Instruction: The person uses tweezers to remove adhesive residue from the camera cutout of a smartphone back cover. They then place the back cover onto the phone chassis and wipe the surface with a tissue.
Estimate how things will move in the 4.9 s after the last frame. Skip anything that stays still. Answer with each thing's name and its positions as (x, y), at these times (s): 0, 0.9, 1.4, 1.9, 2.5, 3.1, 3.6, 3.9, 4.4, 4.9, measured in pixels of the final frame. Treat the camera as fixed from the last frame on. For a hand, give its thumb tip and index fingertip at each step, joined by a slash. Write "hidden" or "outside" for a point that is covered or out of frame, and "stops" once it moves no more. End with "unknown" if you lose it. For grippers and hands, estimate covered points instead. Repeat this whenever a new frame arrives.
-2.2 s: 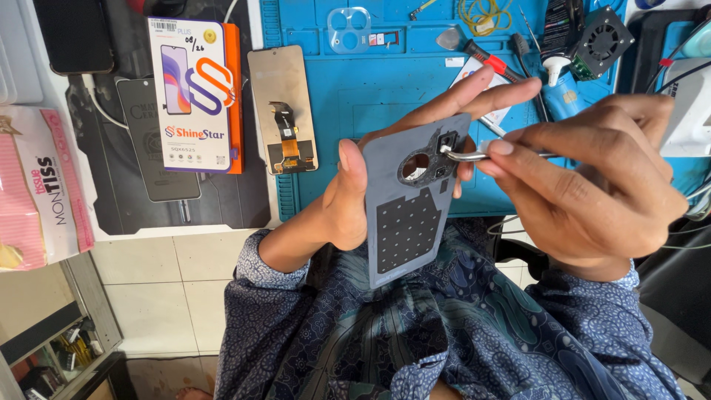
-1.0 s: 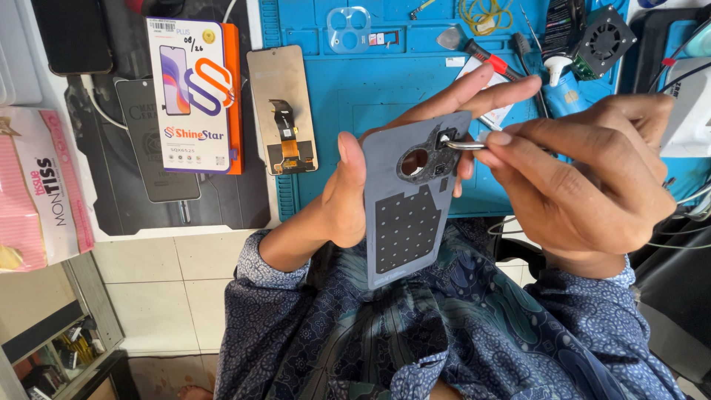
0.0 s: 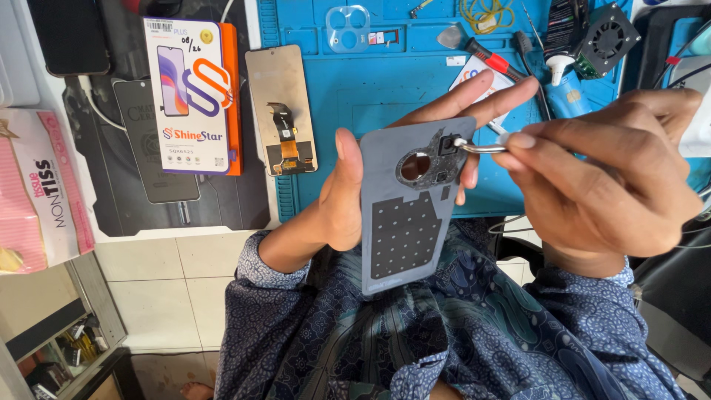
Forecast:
curved metal tweezers: (503, 148) (505, 151) (503, 149) (505, 148) (506, 149) (509, 151) (510, 152) (540, 141) (521, 141) (538, 134)
tiny white tissue wad: (459, 142) (461, 141) (461, 141) (463, 141) (464, 145) (466, 147) (467, 153) (498, 144) (477, 140) (493, 129)
left hand: (330, 132)/(487, 71) (341, 150)/(464, 129) (347, 142)/(460, 129) (345, 136)/(456, 125) (345, 135)/(457, 127) (349, 137)/(456, 131) (352, 131)/(471, 121) (350, 130)/(467, 124) (348, 129)/(453, 129) (349, 145)/(438, 144)
right hand: (496, 159)/(517, 143) (502, 161)/(519, 148) (501, 159)/(512, 145) (493, 161)/(515, 145) (497, 160)/(514, 147) (505, 164)/(519, 150) (500, 157)/(522, 143) (512, 153)/(552, 132) (514, 148)/(538, 134) (525, 142)/(555, 126)

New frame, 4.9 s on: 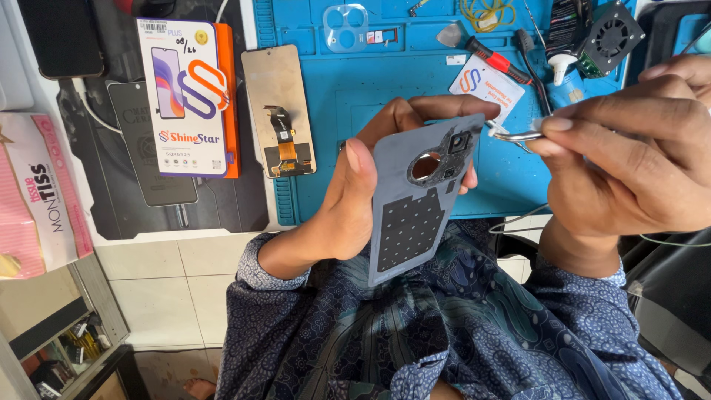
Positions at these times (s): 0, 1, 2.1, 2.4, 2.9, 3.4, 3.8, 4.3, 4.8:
phone back cover, gray inside and yellow outside: (418, 199) (397, 180) (432, 186) (423, 206) stops
curved metal tweezers: (538, 136) (603, 105) (585, 157) (577, 166) (543, 158) (522, 159) (521, 158) (518, 160) (517, 163)
tiny white tissue wad: (492, 131) (562, 102) (540, 153) (527, 160) (494, 152) (475, 150) (476, 153) stops
left hand: (347, 151)/(437, 147) (501, 221)/(468, 150) (397, 204)/(474, 148) (355, 166)/(452, 172) (355, 124)/(479, 137) (362, 123)/(461, 151) (367, 127)/(454, 154) (367, 124)/(461, 152) (366, 118)/(466, 150)
right hand: (525, 144)/(555, 128) (586, 110)/(614, 96) (572, 168)/(607, 149) (562, 165)/(601, 159) (536, 162)/(567, 150) (537, 181)/(538, 160) (529, 180)/(530, 160) (520, 186)/(527, 167) (538, 185)/(527, 168)

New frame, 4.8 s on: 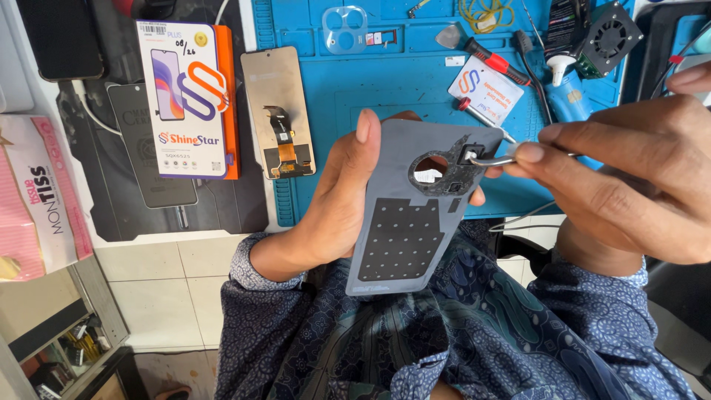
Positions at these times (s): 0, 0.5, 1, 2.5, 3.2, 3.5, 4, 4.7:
phone back cover, gray inside and yellow outside: (416, 207) (414, 207) (412, 209) (414, 211) (414, 210) (415, 211) (407, 172) (409, 152)
curved metal tweezers: (514, 160) (514, 162) (547, 150) (516, 159) (587, 143) (594, 123) (537, 130) (488, 134)
tiny white tissue wad: (470, 156) (469, 159) (499, 149) (472, 161) (541, 149) (550, 132) (521, 138) (478, 139)
left hand: (362, 115)/(463, 147) (365, 115)/(468, 153) (360, 113)/(470, 146) (363, 120)/(463, 151) (363, 116)/(464, 149) (363, 117)/(462, 152) (362, 153)/(453, 90) (473, 156)/(472, 133)
right hand: (536, 182)/(524, 165) (545, 185)/(528, 167) (549, 169)/(553, 154) (545, 175)/(520, 164) (553, 156)/(581, 136) (580, 143)/(602, 115) (544, 134)/(539, 118) (499, 136)/(485, 141)

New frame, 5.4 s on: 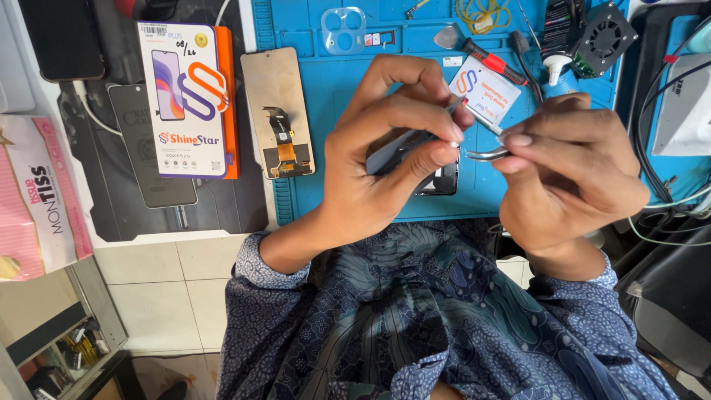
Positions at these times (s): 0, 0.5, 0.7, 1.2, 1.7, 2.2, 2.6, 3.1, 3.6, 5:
phone back cover, gray inside and yellow outside: (407, 156) (407, 159) (407, 159) (409, 179) (413, 179) stops
curved metal tweezers: (501, 153) (494, 155) (492, 154) (506, 138) (500, 142) (497, 138) (497, 139) (500, 140) (496, 140) (528, 124)
tiny white tissue wad: (454, 144) (458, 155) (457, 155) (465, 137) (459, 132) (457, 128) (458, 129) (461, 129) (457, 128) (488, 114)
left hand: (457, 152)/(450, 141) (459, 165)/(455, 151) (459, 167)/(452, 153) (351, 115)/(465, 111) (353, 143)/(448, 106) (348, 127)/(466, 106) (355, 119)/(468, 115) (353, 118)/(462, 123) (351, 114)/(462, 112) (350, 101)/(440, 149)
right hand: (494, 151)/(516, 138) (481, 154)/(507, 142) (484, 151)/(506, 139) (492, 133)/(523, 121) (491, 152)/(518, 136) (485, 152)/(512, 137) (486, 157)/(514, 139) (497, 154)/(508, 142) (499, 153)/(508, 142) (515, 131)/(543, 119)

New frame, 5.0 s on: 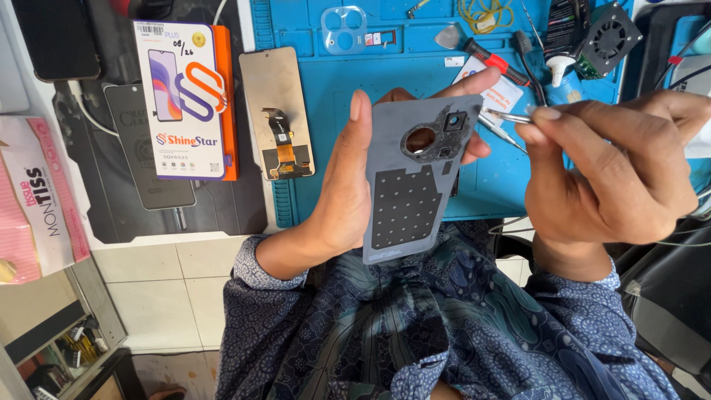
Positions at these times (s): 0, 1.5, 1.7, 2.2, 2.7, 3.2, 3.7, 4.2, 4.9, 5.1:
curved metal tweezers: (528, 120) (491, 134) (495, 131) (491, 137) (490, 137) (561, 122) (566, 122) (555, 132) (500, 141) (493, 144)
tiny white tissue wad: (488, 111) (453, 123) (457, 120) (454, 125) (452, 126) (522, 106) (524, 107) (511, 118) (459, 130) (455, 133)
left hand: (350, 96)/(440, 146) (351, 104)/(436, 138) (353, 104)/(429, 138) (352, 94)/(435, 134) (348, 91)/(454, 111) (343, 89)/(448, 135) (349, 90)/(454, 136) (349, 89)/(442, 151) (353, 101)/(463, 110) (353, 98)/(457, 106)
right hand: (515, 128)/(543, 115) (489, 146)/(506, 135) (497, 148)/(511, 136) (498, 156)/(508, 143) (495, 152)/(501, 141) (552, 122)/(584, 118) (557, 121)/(588, 113) (539, 130)/(572, 124) (496, 154)/(506, 143) (498, 159)/(503, 149)

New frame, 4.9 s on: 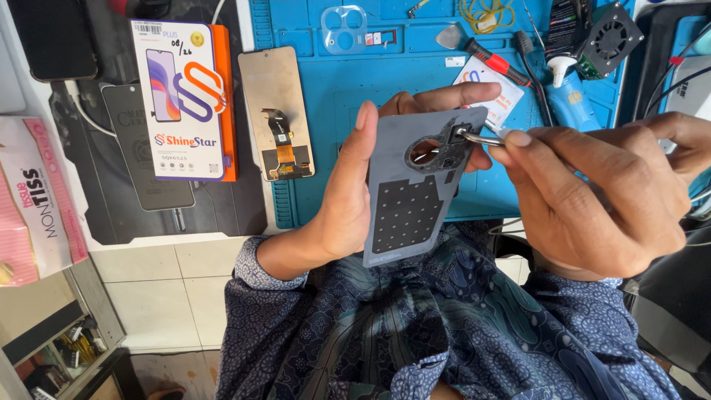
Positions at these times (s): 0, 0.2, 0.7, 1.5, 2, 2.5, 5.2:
phone back cover, gray inside and yellow outside: (418, 184) (415, 185) (417, 183) (418, 182) (421, 181) (420, 181) (419, 112)
left hand: (353, 103)/(464, 111) (353, 99)/(458, 108) (354, 98)/(457, 115) (358, 82)/(467, 107) (365, 85)/(471, 107) (361, 89)/(466, 107) (351, 133)/(357, 87)
right hand: (498, 156)/(508, 145) (500, 161)/(504, 151) (500, 158)/(502, 145) (496, 151)/(511, 140) (499, 147)/(508, 141) (495, 146)/(507, 137) (519, 76)/(481, 70)

